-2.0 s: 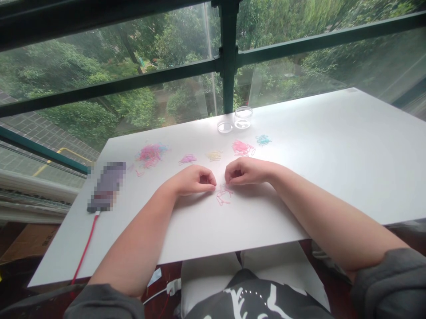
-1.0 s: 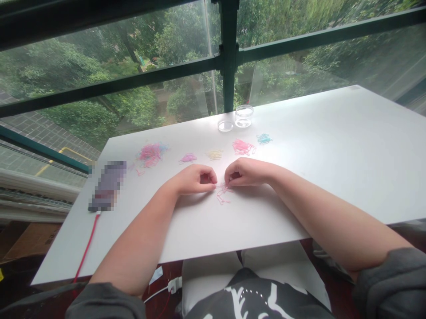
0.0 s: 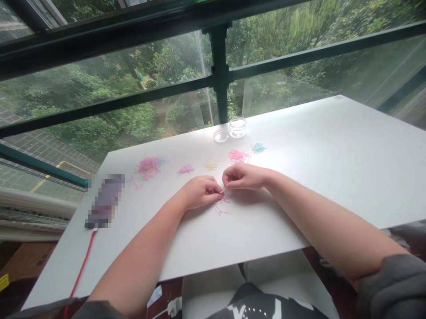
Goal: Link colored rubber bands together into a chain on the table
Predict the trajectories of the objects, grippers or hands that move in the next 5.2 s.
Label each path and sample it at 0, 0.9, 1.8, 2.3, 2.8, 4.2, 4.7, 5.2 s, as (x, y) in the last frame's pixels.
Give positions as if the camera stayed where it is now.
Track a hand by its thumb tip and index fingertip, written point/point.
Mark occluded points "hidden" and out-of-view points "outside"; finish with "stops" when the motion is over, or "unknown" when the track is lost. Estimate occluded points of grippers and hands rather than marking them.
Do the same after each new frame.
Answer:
pink rubber band: (224, 190) (221, 182) (220, 177) (220, 178) (219, 180) (244, 157) (243, 160) hidden
left hand: (221, 197)/(224, 197) (217, 188)/(216, 187) (182, 176)/(184, 176) (182, 177)/(184, 175) (183, 174)/(183, 175) (203, 178)/(203, 180) (204, 178)/(204, 181) (207, 181)/(206, 181)
right hand: (231, 189)/(228, 189) (226, 184)/(226, 184) (223, 178)/(222, 180) (223, 179)/(224, 183) (223, 181)/(226, 184) (247, 156)/(247, 158) (245, 160)/(244, 161) (235, 165)/(234, 167)

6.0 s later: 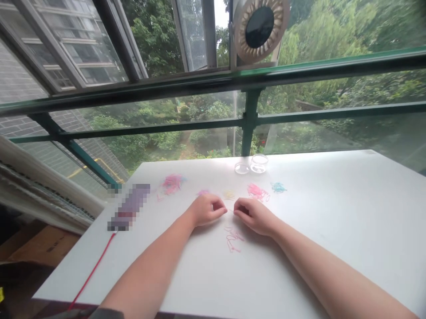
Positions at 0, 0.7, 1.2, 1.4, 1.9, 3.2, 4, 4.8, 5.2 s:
left hand: (224, 209)/(223, 211) (232, 213)/(236, 206) (233, 215)/(235, 209) (233, 215)/(234, 211) (232, 211)/(233, 210) (235, 220)/(234, 216) (239, 225)/(235, 222) (234, 224)/(231, 224) (231, 218)/(230, 222)
right hand: (238, 213)/(238, 215) (235, 210)/(237, 213) (237, 213)/(237, 214) (238, 213)/(237, 214) (243, 211)/(242, 212) (243, 219)/(241, 220) (242, 222)/(239, 222) (240, 223)/(238, 223) (239, 221)/(239, 222)

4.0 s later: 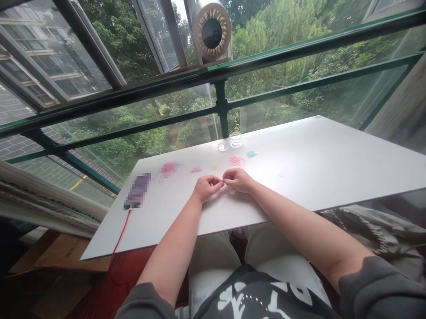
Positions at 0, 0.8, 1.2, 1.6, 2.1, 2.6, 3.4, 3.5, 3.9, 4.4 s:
left hand: (224, 184)/(222, 185) (221, 186)/(219, 187) (218, 181)/(218, 185) (218, 180)/(220, 180) (221, 182)/(219, 183) (217, 183)/(220, 184) (213, 178)/(219, 186) (214, 179)/(219, 186) (213, 176)/(217, 187) (220, 183)/(223, 187)
right hand: (226, 182)/(224, 183) (224, 183)/(223, 184) (223, 182)/(224, 183) (222, 182)/(224, 184) (224, 180)/(224, 181) (226, 178)/(229, 179) (229, 168)/(231, 174) (229, 167)/(230, 175) (230, 164)/(233, 175) (227, 169)/(229, 178)

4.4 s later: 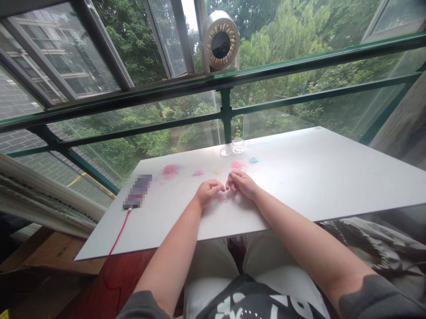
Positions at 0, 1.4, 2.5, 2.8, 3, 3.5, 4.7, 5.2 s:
left hand: (222, 187)/(225, 192) (220, 186)/(223, 188) (221, 185)/(223, 184) (221, 184)/(220, 183) stops
right hand: (229, 174)/(231, 183) (228, 178)/(231, 181) (225, 183)/(225, 184) (225, 184)/(226, 185) (225, 183)/(225, 184) (244, 169)/(241, 169) (244, 169)/(239, 166) (243, 170)/(237, 164)

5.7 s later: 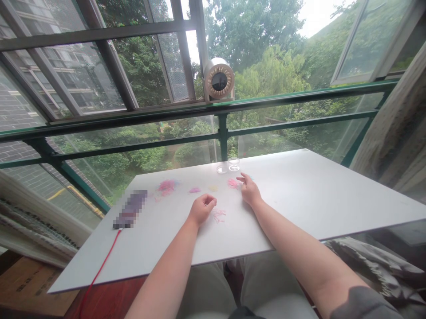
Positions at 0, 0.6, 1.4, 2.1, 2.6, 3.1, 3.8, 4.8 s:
left hand: (215, 202)/(216, 203) (215, 201)/(215, 202) (213, 202)/(214, 203) (210, 201)/(210, 204) (211, 207)/(211, 211) (213, 209)/(213, 212) (210, 211)/(213, 207) (248, 193)/(244, 196)
right hand: (244, 185)/(241, 174) (255, 183)/(253, 183) (264, 185)/(260, 185) (238, 198)/(234, 187) (248, 189)/(240, 184) (240, 198)/(234, 198) (234, 209)/(231, 207) (230, 207)/(225, 206)

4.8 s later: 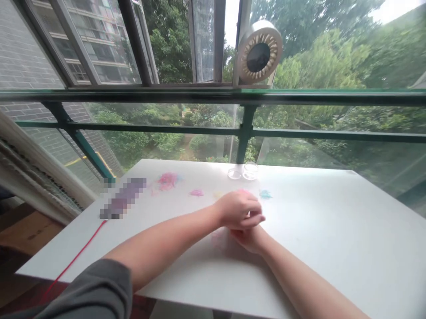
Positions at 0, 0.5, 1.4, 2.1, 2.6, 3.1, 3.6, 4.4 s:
left hand: (264, 219)/(257, 220) (224, 215)/(228, 215) (221, 214)/(223, 215) (223, 218)/(225, 218) (222, 214)/(222, 215) stops
right hand: (234, 225)/(229, 221) (233, 224)/(229, 224) (231, 224)/(229, 225) (230, 218)/(228, 217) (231, 223)/(230, 224) (227, 220)/(228, 222) (229, 217)/(230, 219) (230, 216)/(230, 218)

